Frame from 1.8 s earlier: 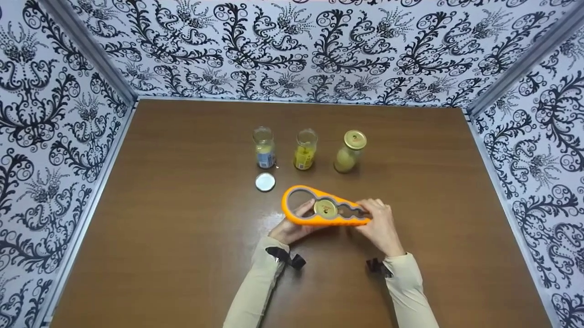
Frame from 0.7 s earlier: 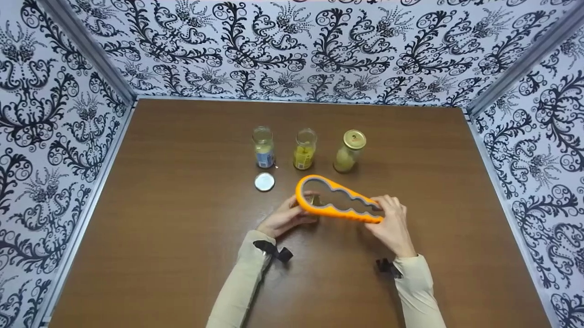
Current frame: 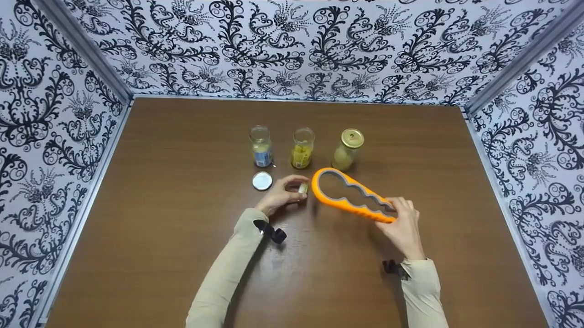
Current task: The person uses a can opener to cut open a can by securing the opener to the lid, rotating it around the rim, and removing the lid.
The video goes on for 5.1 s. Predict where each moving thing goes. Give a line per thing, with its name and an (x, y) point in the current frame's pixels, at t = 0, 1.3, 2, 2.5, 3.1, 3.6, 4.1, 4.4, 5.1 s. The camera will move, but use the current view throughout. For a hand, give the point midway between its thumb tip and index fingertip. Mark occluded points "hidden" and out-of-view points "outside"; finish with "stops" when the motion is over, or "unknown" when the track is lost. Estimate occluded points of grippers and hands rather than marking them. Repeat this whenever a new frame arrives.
orange jar opener: (352, 197) (355, 199) (367, 195) (378, 193) (383, 195) (387, 197) (387, 198) (389, 197) (385, 187)
gold lid with white underside: (352, 138) (352, 138) (352, 138) (352, 138) (352, 138) (352, 138) (349, 146) (347, 151) (339, 165)
glass jar with pale yellow contents: (346, 154) (346, 154) (346, 154) (346, 154) (346, 154) (346, 152) (345, 158) (343, 163) (335, 177)
left hand: (310, 192) (311, 187) (322, 179) (336, 170) (345, 160) (350, 155) (348, 163) (347, 168) (342, 180)
right hand: (381, 214) (383, 218) (394, 217) (405, 217) (408, 219) (411, 221) (412, 223) (413, 223) (410, 211)

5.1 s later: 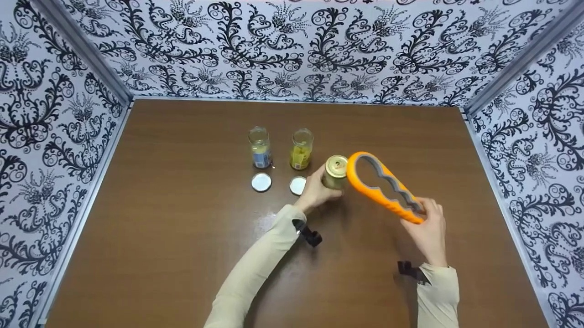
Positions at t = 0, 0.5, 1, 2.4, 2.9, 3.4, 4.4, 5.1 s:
orange jar opener: (384, 188) (347, 190) (328, 196) (323, 211) (322, 216) (333, 195) (370, 169) (374, 169)
gold lid with white underside: (338, 166) (334, 189) (328, 196) (323, 208) (324, 213) (332, 194) (370, 168) (375, 168)
glass jar with pale yellow contents: (334, 178) (330, 198) (324, 206) hidden hidden hidden (335, 182) (338, 169)
left hand: (340, 181) (331, 202) (327, 211) unknown
right hand: (409, 213) (380, 205) (362, 204) (359, 198) (351, 199) (363, 194) (394, 196) (398, 198)

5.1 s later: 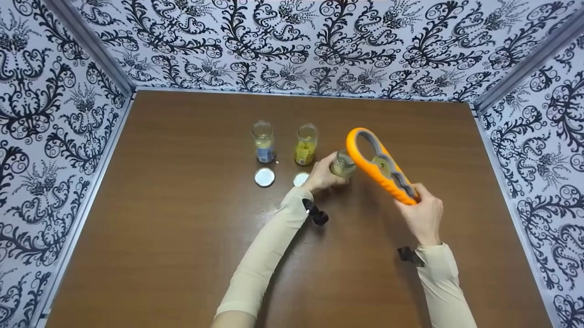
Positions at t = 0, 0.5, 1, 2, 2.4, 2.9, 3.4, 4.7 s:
orange jar opener: (381, 167) (382, 171) (382, 173) (376, 180) (368, 182) (357, 187) (348, 189) (352, 191)
gold lid with white underside: (381, 166) (383, 170) (383, 172) (377, 178) (369, 181) (357, 187) (348, 189) (340, 194)
glass jar with pale yellow contents: (343, 166) (343, 154) (344, 147) stops
left hand: (349, 171) (349, 162) (347, 153) (340, 162) (334, 171) (333, 180) (338, 183) (340, 190)
right hand: (404, 196) (404, 201) (404, 205) (398, 211) (391, 210) (382, 212) (373, 211) (378, 212)

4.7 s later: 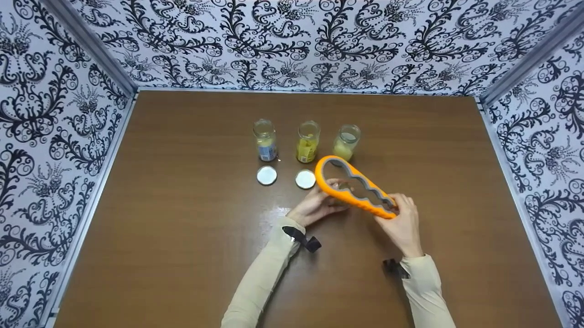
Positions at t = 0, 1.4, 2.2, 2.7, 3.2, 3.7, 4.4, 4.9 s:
orange jar opener: (355, 188) (385, 192) (394, 189) (393, 191) (398, 189) (397, 190) (386, 189) (382, 187)
gold lid with white underside: (342, 191) (341, 184) (341, 182) stops
left hand: (343, 187) (350, 189) (348, 187) (345, 186) (327, 192) (298, 198) (265, 196) (256, 193)
right hand: (382, 209) (411, 218) (421, 216) (420, 218) (425, 216) (423, 216) (414, 212) (409, 209)

